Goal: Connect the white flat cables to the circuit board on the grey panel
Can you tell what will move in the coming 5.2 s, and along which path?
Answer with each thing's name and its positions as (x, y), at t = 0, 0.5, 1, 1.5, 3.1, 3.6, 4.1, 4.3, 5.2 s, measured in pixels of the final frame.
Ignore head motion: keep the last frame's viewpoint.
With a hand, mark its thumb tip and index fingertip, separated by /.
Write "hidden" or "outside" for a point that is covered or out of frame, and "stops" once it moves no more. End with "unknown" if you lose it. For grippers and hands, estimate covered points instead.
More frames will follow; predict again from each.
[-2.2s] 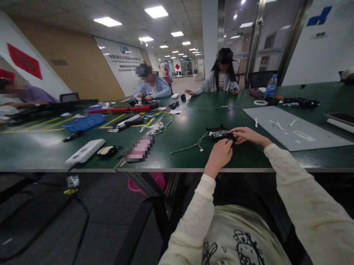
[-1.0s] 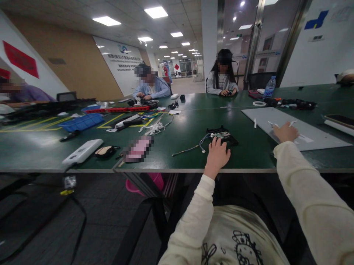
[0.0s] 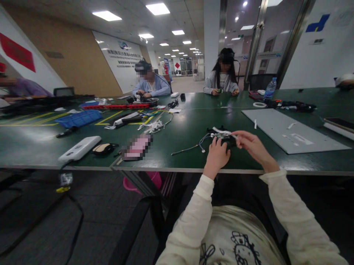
white flat strip: (224, 132) (214, 153) (216, 153) (215, 153) (216, 153) (217, 152) (217, 153) (217, 153) (214, 153)
white flat strip: (256, 124) (256, 124) (255, 123) (252, 123) (218, 149) stops
white flat strip: (291, 126) (291, 126) (291, 126) (291, 126) hidden hidden hidden (264, 120) (210, 160)
right hand: (239, 138)/(231, 134) (227, 158)/(219, 149) (256, 121)/(254, 120) (252, 127)/(251, 126) unknown

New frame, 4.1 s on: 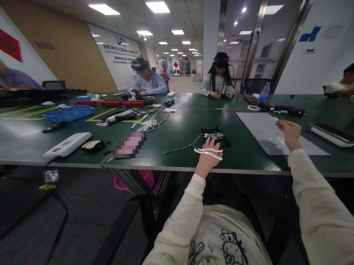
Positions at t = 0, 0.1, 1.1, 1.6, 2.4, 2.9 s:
white flat strip: (209, 153) (209, 154) (207, 153) (208, 153) (206, 145) (193, 138)
white flat strip: (211, 149) (211, 150) (212, 150) (211, 150) (209, 141) (197, 135)
white flat strip: hidden (255, 124) (201, 160) (206, 163) (203, 152) (188, 142)
left hand: (221, 151)/(220, 145) (221, 151)/(220, 145) (220, 152)/(220, 146) (221, 151)/(220, 146) (220, 149)/(219, 135) (213, 145)/(210, 130)

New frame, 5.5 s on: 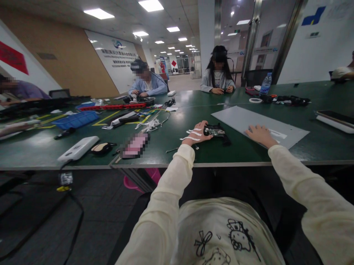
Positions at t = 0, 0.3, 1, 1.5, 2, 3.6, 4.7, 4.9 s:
grey rectangular panel: (258, 127) (253, 126) (238, 132) (230, 131) (226, 136) (216, 136) stops
white flat strip: (189, 138) (188, 138) (192, 137) (191, 138) (194, 144) (197, 139) (189, 135) (195, 134)
left hand: (211, 136)/(209, 124) (210, 135)/(207, 121) (217, 138)/(213, 123) (215, 137)/(210, 120) (219, 142)/(212, 128) (219, 138)/(213, 129) (210, 138)/(205, 130) (214, 137)/(210, 125)
right hand: (246, 131)/(251, 129) (244, 136)/(244, 130) (237, 141)/(232, 135) (231, 140)/(226, 129) (238, 136)/(241, 132) (223, 134)/(223, 128) stops

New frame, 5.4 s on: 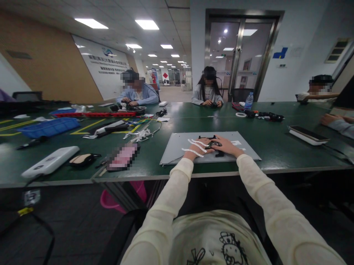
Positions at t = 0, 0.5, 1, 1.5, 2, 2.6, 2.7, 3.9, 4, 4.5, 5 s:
white flat strip: (197, 146) (196, 147) (195, 146) (198, 144) (199, 144) (206, 137) stops
white flat strip: (200, 143) (200, 144) (198, 144) (215, 134) (214, 140) (216, 140) stops
white flat strip: (192, 151) (192, 152) (192, 153) (192, 153) (193, 153) (202, 144) stops
left hand: (213, 150)/(213, 142) (211, 149)/(212, 143) (210, 148)/(212, 145) (213, 149)/(211, 143) (210, 145)/(210, 141) (212, 140)/(214, 137) stops
right hand: (213, 147)/(211, 140) (208, 153)/(203, 145) (208, 151)/(202, 151) (221, 134)/(217, 134) (219, 141)/(217, 141) (221, 143)/(218, 143) (221, 143)/(218, 143) (222, 147)/(219, 147) stops

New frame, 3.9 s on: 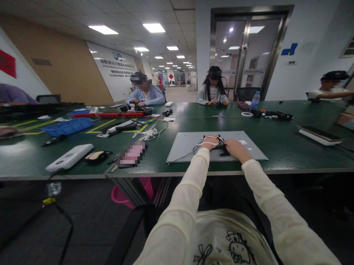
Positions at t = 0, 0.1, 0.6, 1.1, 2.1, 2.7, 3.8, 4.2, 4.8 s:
white flat strip: (212, 137) (212, 137) (212, 137) (212, 137) (213, 137) (213, 137) (212, 136) (225, 140) (228, 147)
white flat strip: (207, 144) (207, 144) (208, 143) (208, 143) (208, 144) (208, 146) (208, 146) (207, 145) (212, 169)
left hand: (218, 139)/(219, 138) (218, 139)/(219, 138) (218, 138)/(219, 139) (218, 138)/(218, 140) (218, 140)/(218, 140) (219, 139)/(218, 140) (218, 139)/(217, 140) (217, 138)/(217, 137) (224, 151)/(226, 145)
right hand: (227, 145)/(225, 145) (228, 145)/(224, 145) (228, 144)/(225, 145) (227, 145)/(224, 145) (227, 144)/(224, 142) (223, 136)/(221, 131) (220, 138)/(218, 137) (233, 143)/(230, 143) (234, 146)/(231, 148)

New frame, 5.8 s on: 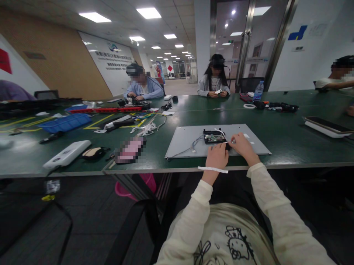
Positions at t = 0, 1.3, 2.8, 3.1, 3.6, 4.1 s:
white flat strip: (213, 169) (209, 169) (196, 139) stops
left hand: (226, 151)/(227, 145) (226, 152)/(225, 149) (194, 148)/(197, 144) stops
right hand: (230, 142)/(232, 141) (222, 173)/(216, 173) (201, 136)/(201, 137) (199, 139)/(199, 140) (199, 145)/(201, 147) (198, 145)/(198, 145)

